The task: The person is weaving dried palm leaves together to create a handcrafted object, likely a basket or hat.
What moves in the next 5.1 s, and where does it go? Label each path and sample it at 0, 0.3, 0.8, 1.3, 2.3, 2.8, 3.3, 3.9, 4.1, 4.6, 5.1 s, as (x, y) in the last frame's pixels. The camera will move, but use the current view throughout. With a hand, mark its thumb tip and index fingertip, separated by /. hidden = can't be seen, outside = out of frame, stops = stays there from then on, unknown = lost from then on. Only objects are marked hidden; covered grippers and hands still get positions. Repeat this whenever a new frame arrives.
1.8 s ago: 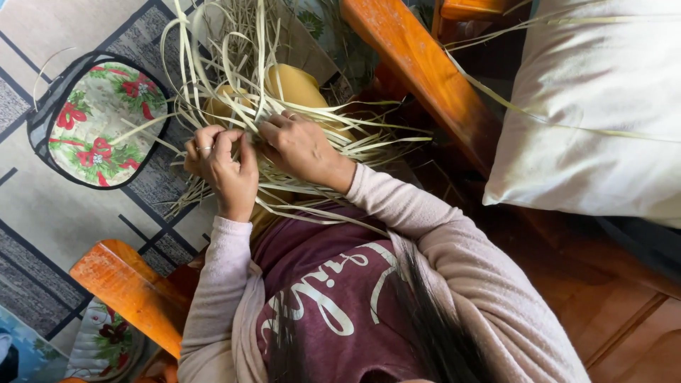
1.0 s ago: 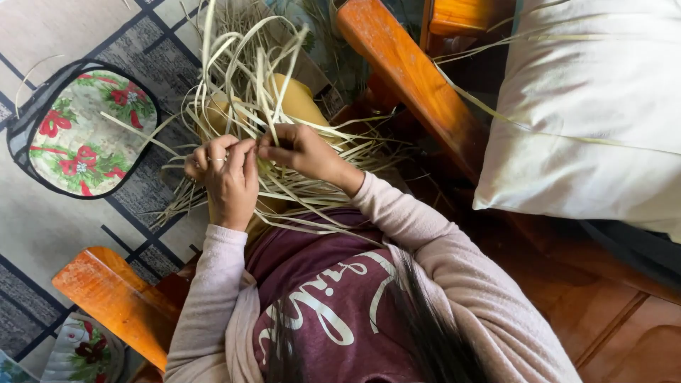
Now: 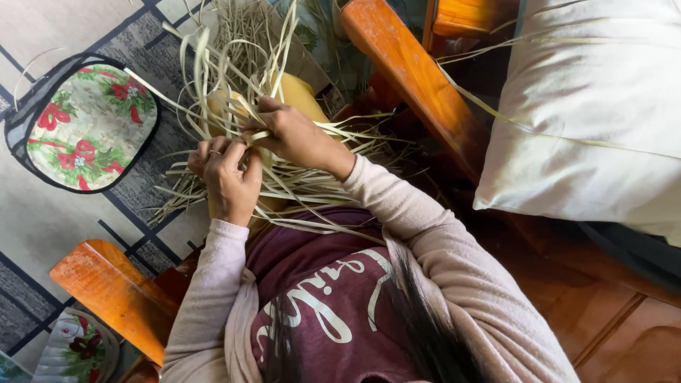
left hand: (254, 147)/(256, 150) (252, 145)/(248, 143) (248, 139)/(243, 138) (251, 140)/(250, 140) (253, 147)/(248, 150) (245, 138)/(246, 145) (252, 129)/(243, 130) (267, 130)/(252, 139) (263, 126)/(255, 137) (254, 135)/(245, 144) (250, 134)/(244, 130)
right hand: (255, 146)/(250, 133) (260, 153)/(259, 140) (269, 132)/(267, 112) (266, 152)/(265, 144) (241, 134)/(234, 125) (257, 158)/(256, 147) (260, 142)/(267, 136) (262, 134)/(277, 134) (245, 139)/(245, 130) (244, 118)/(245, 107) (244, 125)/(232, 116)

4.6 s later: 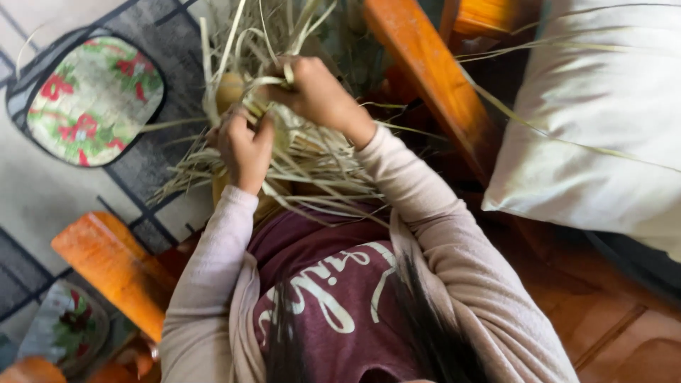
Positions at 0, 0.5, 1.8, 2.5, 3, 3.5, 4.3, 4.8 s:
partly woven palm leaf basket: (283, 130) (278, 128) (274, 131) (285, 125) (273, 126) (278, 128) (292, 124) (287, 115)
left hand: (270, 115)/(261, 123) (266, 114)/(262, 109) (255, 110)/(257, 112) (276, 110)/(273, 118) (263, 102)/(272, 91) (270, 101)/(273, 96) (282, 110)/(274, 101) (277, 101)/(270, 103)
right hand: (265, 95)/(267, 84) (264, 102)/(253, 92) (270, 124)/(266, 111) (278, 104)/(266, 97) (272, 104)/(268, 95) (276, 121)/(276, 98) (292, 104)/(289, 107) (270, 86)/(277, 78)

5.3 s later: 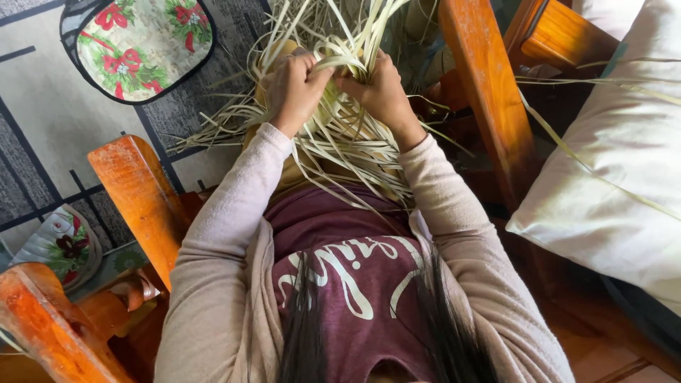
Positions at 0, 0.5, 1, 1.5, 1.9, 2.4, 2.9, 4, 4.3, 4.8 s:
partly woven palm leaf basket: (336, 91) (344, 98) (346, 96) (340, 100) (339, 96) (341, 94) (344, 100) (296, 124) (305, 122) (310, 114)
left hand: (335, 62)/(326, 77) (334, 74)/(324, 70) (350, 73)/(332, 78) (327, 66)/(328, 56) (326, 60)/(317, 44) (330, 66)/(325, 67) (334, 62)/(324, 61) (301, 32)/(297, 29) (272, 61)/(271, 66) (303, 82)/(299, 87)
right hand: (339, 83)/(343, 63) (348, 87)/(348, 72) (348, 82)/(347, 69) (339, 97)/(340, 82) (388, 77)/(482, 1) (353, 96)/(349, 65) (358, 59)/(402, 39) (349, 161)/(353, 127) (348, 152)/(349, 124) (352, 153)/(352, 125)

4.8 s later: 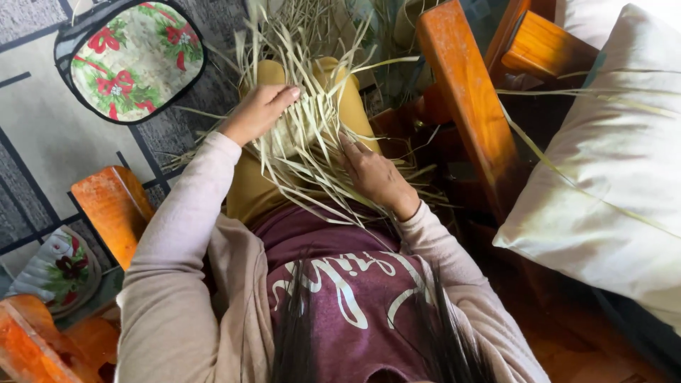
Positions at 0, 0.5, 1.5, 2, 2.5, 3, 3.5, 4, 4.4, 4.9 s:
partly woven palm leaf basket: (300, 120) (310, 122) (302, 122) (286, 134) (298, 130) (293, 136) (301, 126) (301, 136) (307, 130) (301, 146)
left hand: (295, 90)/(291, 95) (336, 74)/(320, 87) (253, 124)/(250, 121) (266, 105)/(259, 104) (273, 121)/(254, 113) (268, 123)/(271, 119) (275, 130)/(279, 135) (282, 129)/(277, 135) (281, 134)/(276, 137) (292, 141)/(285, 136)
right hand: (340, 158)/(341, 131) (337, 156)/(338, 127) (358, 135)/(351, 111) (282, 127)/(269, 118) (269, 103)/(288, 109) (259, 125)/(258, 120) (283, 159)/(278, 155) (285, 169)/(283, 162) (292, 156)/(296, 155) (290, 128)/(286, 136)

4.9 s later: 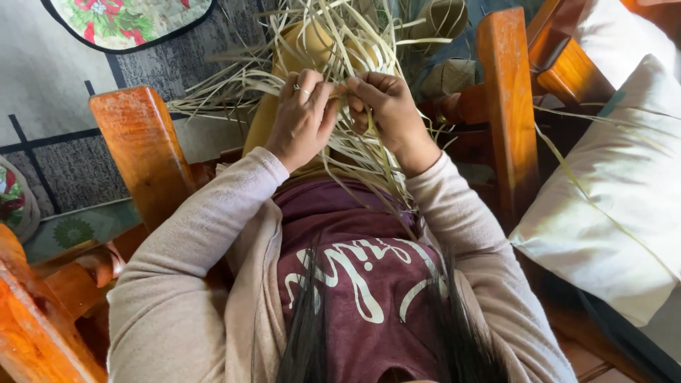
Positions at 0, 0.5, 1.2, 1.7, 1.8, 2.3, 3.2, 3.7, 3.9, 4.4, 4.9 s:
partly woven palm leaf basket: (351, 109) (355, 104) (355, 106) (354, 108) (356, 107) (356, 103) (356, 102) (361, 89) (360, 93) (352, 90) (346, 71)
left hand: (335, 101)/(331, 94) (339, 99)/(339, 92) (339, 92)/(330, 98) (351, 96)/(336, 101) (351, 99)/(341, 99) (345, 102)/(342, 100) (337, 84)/(326, 91) (344, 85)/(332, 89) (346, 88)/(333, 93) (341, 86)/(335, 79) outside
right hand: (352, 84)/(344, 92) (338, 66)/(350, 69) (356, 108)/(360, 100) (350, 105)/(351, 106) (350, 92)/(354, 98) (345, 77)/(363, 77) (364, 90)/(362, 89) (357, 108)/(375, 112) (353, 106)/(357, 107) (434, 45)/(442, 8) (385, 157)/(380, 120)

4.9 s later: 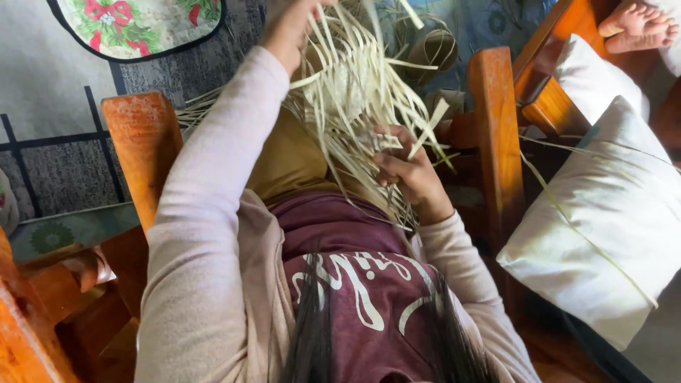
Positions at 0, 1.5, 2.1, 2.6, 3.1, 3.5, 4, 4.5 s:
partly woven palm leaf basket: (347, 83) (345, 92) (350, 88) (353, 90) (349, 93) (351, 91) (352, 93) (346, 98)
left hand: (324, 3)/(322, 7) (305, 93)/(305, 99) (308, 95)/(305, 95) (310, 105)/(307, 99) (297, 101)/(301, 91) (301, 108)/(301, 97) (310, 105)/(310, 102) (318, 112)/(311, 114)
right hand: (379, 162)/(376, 128) (313, 123)/(302, 110) (438, 195)/(427, 196) (312, 86)/(324, 99) (307, 111)/(313, 111) (323, 132)/(326, 120) (318, 114)/(330, 111) (326, 110)/(325, 116)

